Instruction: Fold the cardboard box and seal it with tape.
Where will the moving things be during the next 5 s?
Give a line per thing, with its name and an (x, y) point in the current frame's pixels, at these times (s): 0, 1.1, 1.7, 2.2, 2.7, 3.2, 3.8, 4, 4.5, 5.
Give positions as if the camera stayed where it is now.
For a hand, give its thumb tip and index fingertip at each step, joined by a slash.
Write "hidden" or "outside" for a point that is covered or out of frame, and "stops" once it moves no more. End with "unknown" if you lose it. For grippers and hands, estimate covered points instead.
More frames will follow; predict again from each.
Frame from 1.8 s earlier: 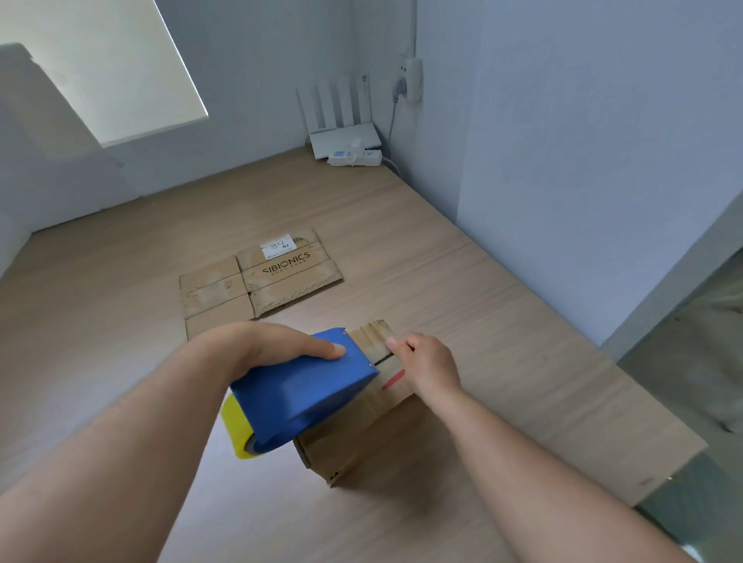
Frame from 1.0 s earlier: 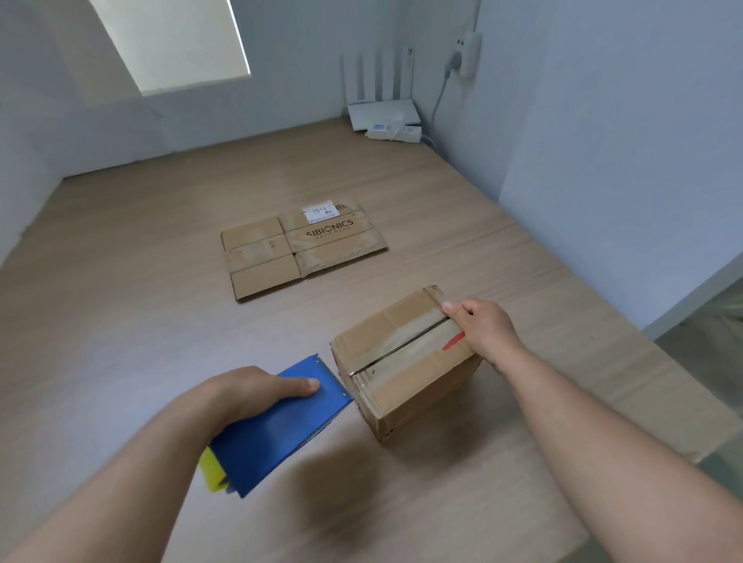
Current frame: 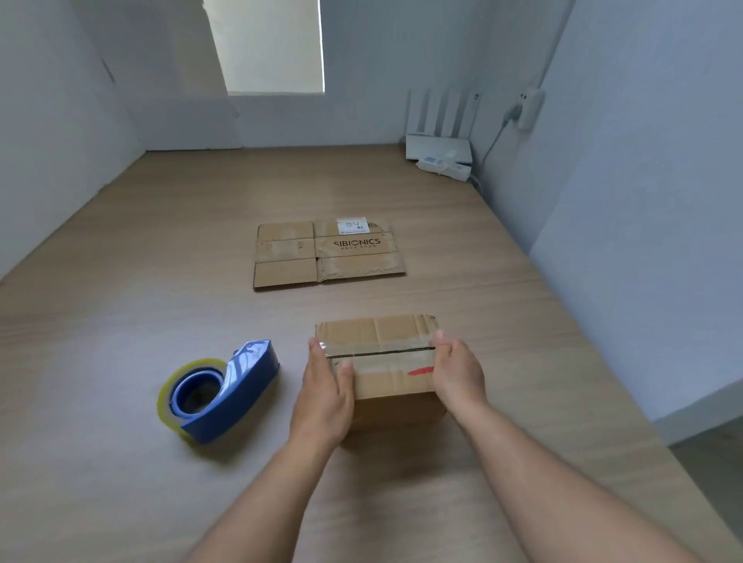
blue tape dispenser: (218, 392) (218, 392) (218, 392) (218, 386) (221, 381) (307, 368) (336, 375) (337, 363) (347, 366) (293, 405)
cardboard box with red mark: (381, 369) (391, 372) (395, 387) (376, 375) (375, 370) (389, 401) stops
left hand: (346, 356)/(314, 330) (395, 413)/(336, 414) (385, 427)/(351, 364) (273, 387)/(232, 372) (249, 388)/(224, 403) (319, 370)/(299, 370) (331, 403)/(328, 378) (333, 402)/(330, 363) (337, 402)/(339, 368) (299, 387)/(281, 388)
right hand: (443, 328)/(439, 345) (356, 328)/(400, 292) (379, 418)/(378, 353) (384, 409)/(370, 355) (373, 380)/(371, 350) (382, 344)/(379, 314) (387, 343)/(370, 333) (391, 344)/(373, 337) (377, 339)/(378, 330) (403, 335)/(406, 347)

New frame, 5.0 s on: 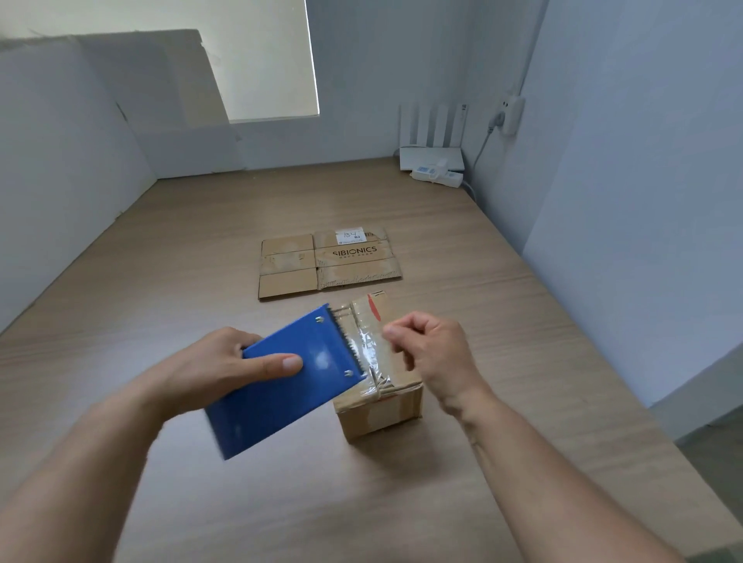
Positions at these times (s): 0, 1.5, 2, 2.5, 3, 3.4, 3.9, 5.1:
blue tape dispenser: (284, 383) (275, 433) (199, 419) (223, 432) (222, 442) stops
cardboard box with red mark: (375, 374) (375, 374) (375, 374) (375, 374) (345, 362) (355, 358) (353, 364) (370, 365)
left hand: (289, 368)/(279, 377) (313, 394)/(269, 407) (274, 405)/(265, 400) (250, 428)/(227, 440) (325, 377)/(293, 367) (354, 393)/(323, 345) (310, 412)/(329, 348) (360, 393)/(342, 346)
right hand: (389, 327)/(392, 337) (427, 368)/(431, 378) (411, 366)/(419, 380) (395, 359)/(398, 364) (355, 367)/(391, 357) (360, 398)/(371, 333) (403, 384)/(361, 344) (368, 398)/(409, 340)

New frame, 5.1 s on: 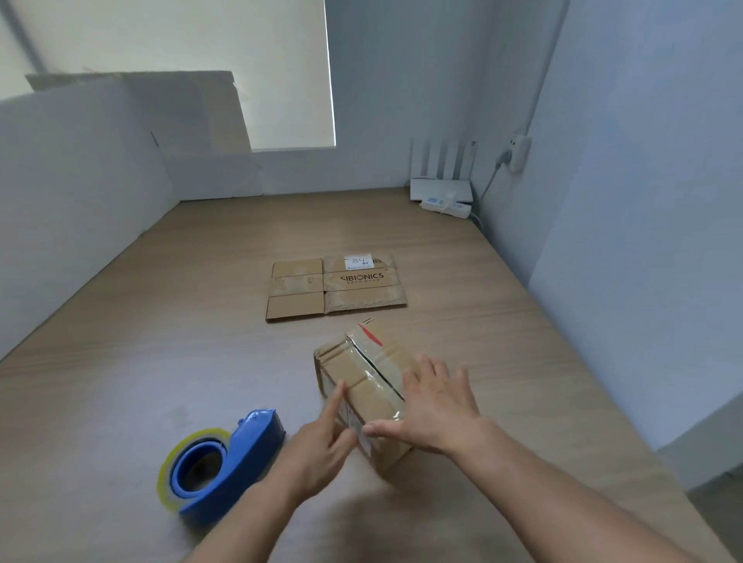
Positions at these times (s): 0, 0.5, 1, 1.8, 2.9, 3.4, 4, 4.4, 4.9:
blue tape dispenser: (222, 467) (222, 467) (222, 467) (223, 451) (304, 404) (223, 440) (257, 429) (281, 424) (258, 436)
cardboard box with red mark: (367, 392) (397, 393) (368, 377) stops
left hand: (357, 420)/(342, 372) (364, 374)/(337, 331) (367, 392)/(339, 373) (261, 449)/(226, 467) (305, 428)/(305, 409) (245, 428)/(225, 438) (289, 415)/(252, 436) (310, 415)/(273, 432) (291, 421)/(257, 444)
right hand: (365, 426)/(409, 368) (450, 368)/(411, 352) (399, 357)/(406, 373) (376, 383)/(406, 354) (347, 355)/(344, 358) (432, 368)/(434, 377) (434, 387)/(436, 396) (422, 388)/(426, 395) (404, 378)/(414, 388)

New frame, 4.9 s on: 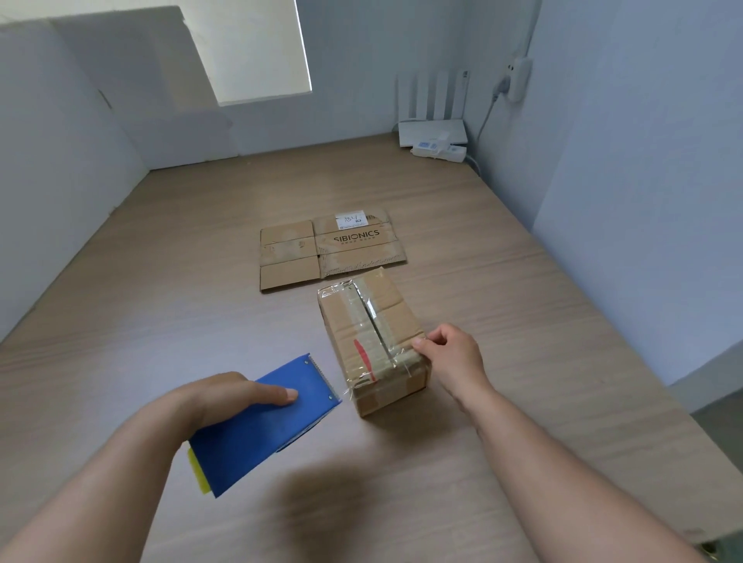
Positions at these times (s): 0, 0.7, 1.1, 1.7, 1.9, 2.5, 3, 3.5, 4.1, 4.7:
blue tape dispenser: (262, 427) (257, 394) (250, 416) stops
cardboard box with red mark: (374, 341) (374, 341) (360, 334) (364, 335) (364, 337) (365, 340) (361, 335) (360, 330) (387, 369) (376, 333)
left hand: (299, 397)/(267, 421) (278, 396)/(260, 403) (357, 359)/(318, 334) (371, 364)/(325, 319) (359, 369)/(331, 317) (335, 388)/(342, 324) (334, 382)/(340, 322) (369, 383)/(340, 322) (336, 323)/(339, 347) (328, 316)/(342, 337)
right hand: (413, 340)/(424, 349) (407, 338)/(414, 340) (385, 338)/(405, 340) (371, 372)/(405, 344) (393, 363)/(409, 336) (413, 352)/(384, 315) (412, 370)/(403, 342) (381, 374)/(399, 337) (398, 307)/(406, 332) (404, 307)/(414, 333)

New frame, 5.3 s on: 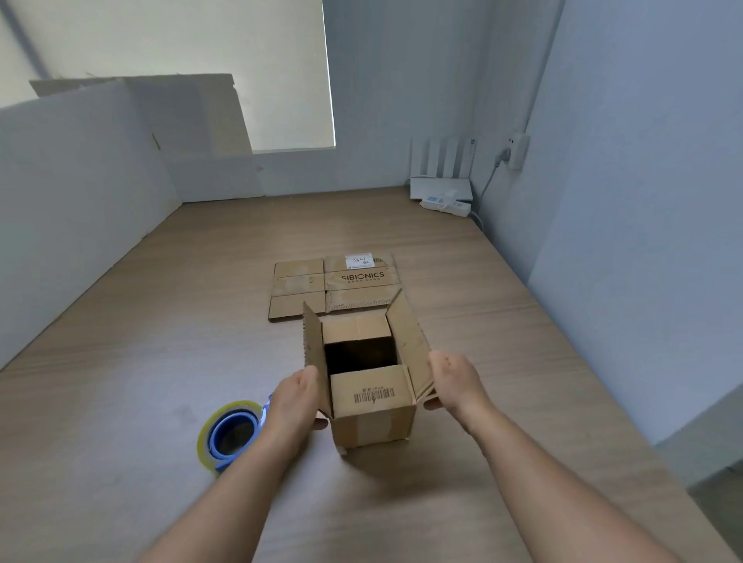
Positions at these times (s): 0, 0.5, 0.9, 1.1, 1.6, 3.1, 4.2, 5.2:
cardboard box with red mark: (366, 377) (367, 386) (381, 395) (383, 395) (375, 403) outside hidden hidden
left hand: (312, 374)/(324, 390) (353, 367)/(346, 378) (358, 443)/(350, 353) (357, 452)/(340, 352) (346, 400)/(325, 359) outside unknown
right hand: (433, 358)/(425, 383) (426, 382)/(416, 393) (414, 374)/(436, 301) (412, 341)/(426, 312) (402, 350)/(437, 343) outside unknown

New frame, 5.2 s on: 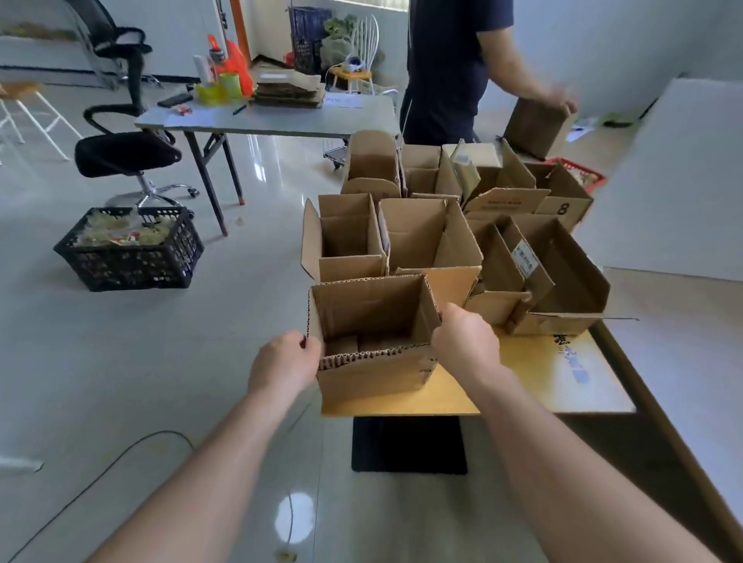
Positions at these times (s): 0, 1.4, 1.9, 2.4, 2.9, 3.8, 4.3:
cardboard box with red mark: (373, 339) (558, 421) hidden hidden hidden hidden hidden
left hand: (305, 338)/(304, 361) outside outside outside outside outside outside
right hand: (452, 328)/(445, 327) outside outside outside outside outside unknown

